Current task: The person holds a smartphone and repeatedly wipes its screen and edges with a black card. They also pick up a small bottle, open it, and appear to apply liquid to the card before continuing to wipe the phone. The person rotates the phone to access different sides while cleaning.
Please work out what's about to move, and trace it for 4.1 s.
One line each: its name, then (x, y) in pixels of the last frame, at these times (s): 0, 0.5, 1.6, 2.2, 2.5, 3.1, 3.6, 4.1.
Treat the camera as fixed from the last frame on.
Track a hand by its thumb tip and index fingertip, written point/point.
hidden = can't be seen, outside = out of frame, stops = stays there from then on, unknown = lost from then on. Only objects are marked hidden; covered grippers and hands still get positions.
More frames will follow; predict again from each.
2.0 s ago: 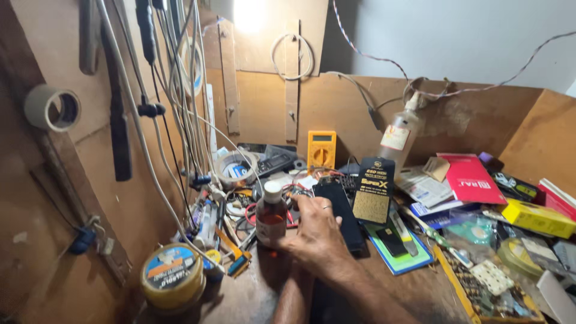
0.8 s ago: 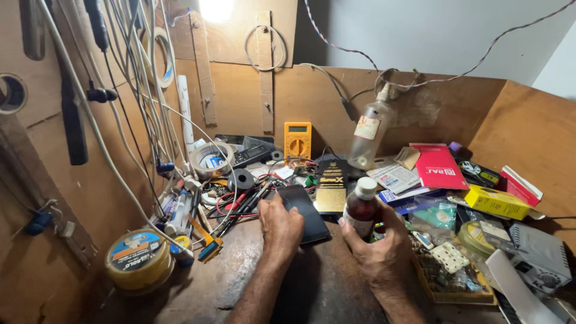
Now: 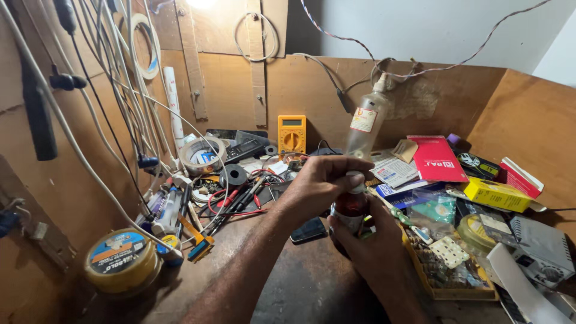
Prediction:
black smartphone: (306, 227) (306, 227) (306, 227) (306, 227) (306, 227) (303, 214) (304, 216) (295, 213)
small brown bottle: (349, 214) (350, 218) (348, 210) (349, 206) (349, 206) (353, 205) (353, 209) (358, 206)
white bottle cap: (356, 181) (353, 179) (350, 173) hidden hidden hidden (258, 200) (258, 200)
left hand: (362, 178)/(372, 167) (367, 179)/(358, 171) (366, 184)/(352, 174) (272, 180)/(276, 177) (254, 211)/(264, 190) (303, 209)/(272, 195) (299, 202)/(267, 193) (292, 206)/(292, 200)

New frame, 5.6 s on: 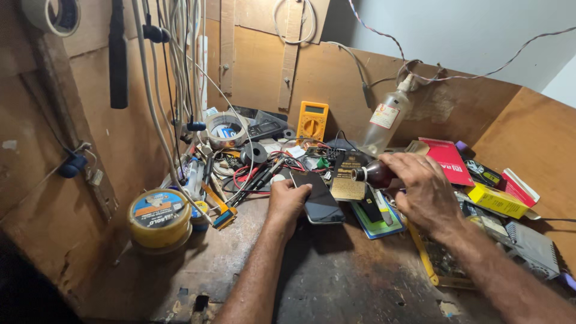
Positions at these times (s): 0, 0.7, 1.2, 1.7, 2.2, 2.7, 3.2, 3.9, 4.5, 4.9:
black smartphone: (317, 196) (308, 198) (309, 198) (311, 198) (311, 198) (311, 199) (313, 196) (316, 194) (298, 173) (291, 170)
black card with gold lettering: (350, 176) (342, 173) (345, 175) (346, 176) (347, 176) (347, 176) (350, 175) (353, 175) (324, 143) (318, 140)
small brown bottle: (378, 175) (360, 176) (362, 177) (365, 178) (367, 176) (368, 176) (402, 165) (394, 195) (359, 186) (351, 176)
left hand: (310, 186)/(310, 187) (309, 187)/(310, 183) (309, 188)/(310, 184) (310, 188)/(311, 184) (310, 187)/(311, 184) (310, 188)/(311, 184) (310, 187)/(310, 187) (308, 185)/(311, 186) (290, 168)/(278, 158) (287, 167)/(277, 157)
right hand: (401, 189)/(384, 154) (377, 173)/(360, 157) (377, 172)/(361, 158) (378, 174)/(364, 160) (382, 173)/(368, 158) (384, 172)/(369, 158) (384, 178)/(406, 160) (374, 203)/(394, 193) (343, 193)/(364, 181) (333, 185)/(354, 174)

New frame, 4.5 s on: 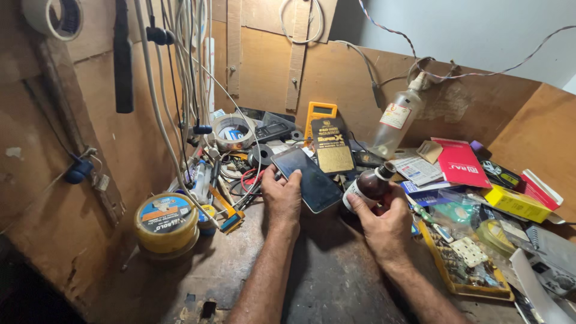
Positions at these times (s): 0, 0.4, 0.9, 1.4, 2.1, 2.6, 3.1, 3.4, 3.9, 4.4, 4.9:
black smartphone: (308, 179) (303, 178) (301, 179) (304, 182) (319, 189) (325, 198) (325, 199) (323, 196) (324, 198) (326, 200) (328, 201)
black card with gold lettering: (331, 145) (325, 142) (327, 140) (338, 140) (355, 154) (362, 174) (360, 175) (360, 170) (365, 165) (371, 168) (369, 163)
small brown bottle: (368, 189) (360, 179) (351, 173) (354, 176) (431, 144) (436, 151) stops
left hand: (297, 171)/(285, 160) (294, 170)/(283, 160) (290, 169)/(285, 160) (291, 169)/(291, 159) (310, 176)/(307, 167) (319, 184)/(310, 174) (318, 186)/(309, 176) (317, 182)/(311, 173) (317, 184)/(318, 173) (321, 185)/(319, 172) (325, 186)/(324, 173)
right hand: (352, 196)/(373, 184) (341, 188)/(363, 176) (338, 181)/(359, 169) (337, 197)/(368, 174) (411, 156)/(435, 149) (417, 164)/(447, 163) (416, 165)/(459, 157) (405, 174)/(421, 174) (354, 190)/(352, 194) (350, 196)/(351, 195) (349, 194)/(351, 196)

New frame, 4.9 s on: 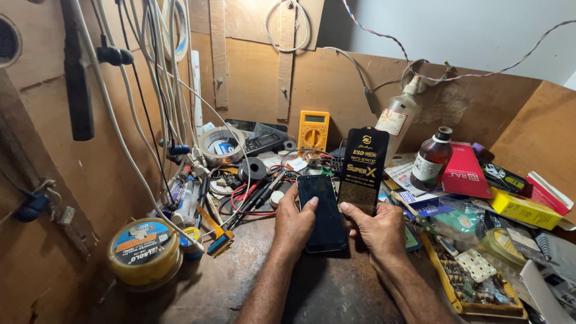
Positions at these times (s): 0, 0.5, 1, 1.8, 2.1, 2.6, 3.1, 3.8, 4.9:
black card with gold lettering: (363, 172) (362, 168) (360, 164) (356, 159) (355, 159) (353, 157) (361, 167) (357, 170) (351, 165)
left hand: (317, 198)/(316, 184) (318, 199)/(316, 185) (318, 199)/(316, 185) (319, 201)/(318, 186) (320, 201)/(318, 186) (320, 201)/(318, 185) (315, 200)/(309, 187) (321, 205)/(304, 172) (325, 210)/(310, 181)
right hand: (343, 205)/(345, 207) (343, 201)/(346, 204) (342, 196)/(344, 199) (341, 192)/(345, 195) (341, 191)/(346, 194) (341, 188)/(345, 191) (344, 194)/(346, 193) stops

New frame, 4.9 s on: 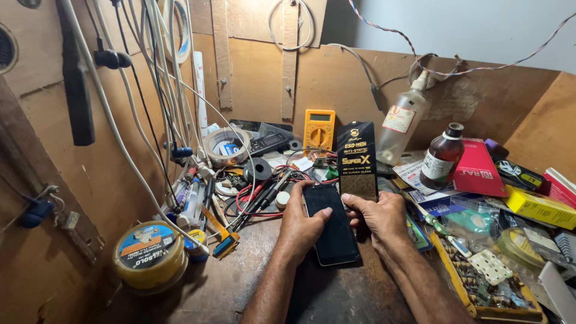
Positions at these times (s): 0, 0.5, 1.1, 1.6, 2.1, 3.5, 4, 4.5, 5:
black smartphone: (330, 224) (332, 225) (331, 224) (328, 224) (321, 219) (313, 212) (314, 212) (313, 209) (310, 206)
black card with gold lettering: (356, 165) (353, 161) (351, 160) (362, 169) (362, 173) (361, 191) (360, 192) (360, 190) (357, 184)
left hand: (330, 211)/(314, 182) (331, 212)/(316, 184) (331, 211)/(316, 183) (323, 205)/(309, 188) (312, 197)/(297, 184) (303, 194)/(291, 181) (303, 193)/(297, 182) (300, 188)/(302, 180) (294, 184)/(296, 175)
right hand: (346, 196)/(349, 197) (346, 192)/(350, 195) (345, 191)/(350, 194) (347, 198)/(348, 196) (341, 206)/(342, 205) (347, 229)/(348, 227) (348, 228)/(346, 228) (348, 226)/(346, 226) (344, 221)/(345, 220)

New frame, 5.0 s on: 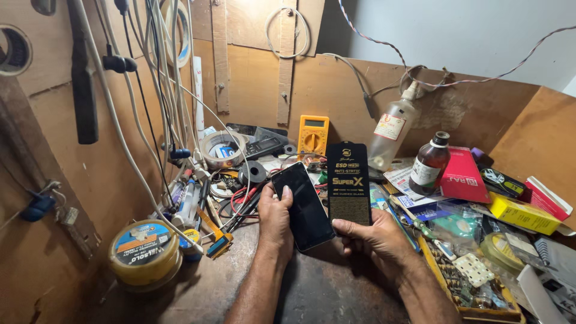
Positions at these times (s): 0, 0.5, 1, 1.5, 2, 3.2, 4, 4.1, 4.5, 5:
black smartphone: (303, 207) (307, 206) (311, 193) (306, 194) (305, 193) (303, 194) (307, 194) (307, 193) (308, 193) (312, 187)
black card with gold lettering: (348, 186) (353, 182) (350, 174) (355, 173) (352, 175) (354, 175) (349, 172) (348, 172) (344, 168) (347, 165)
left hand: (288, 186)/(290, 177) (300, 184)/(291, 180) (324, 190)/(296, 169) (316, 187)/(296, 168) (308, 193)/(304, 174) (316, 187)/(298, 184) (300, 183)/(295, 184) (302, 184)/(296, 183) (306, 188)/(294, 181) (318, 188)/(311, 181)
right hand: (336, 222)/(336, 221) (337, 218)/(339, 212) (338, 213)/(341, 214) (342, 206)/(337, 209) (340, 210)/(336, 217) (338, 216)/(340, 220) (336, 212)/(340, 216) (337, 212)/(340, 216) (335, 207)/(338, 212) (339, 203)/(339, 194)

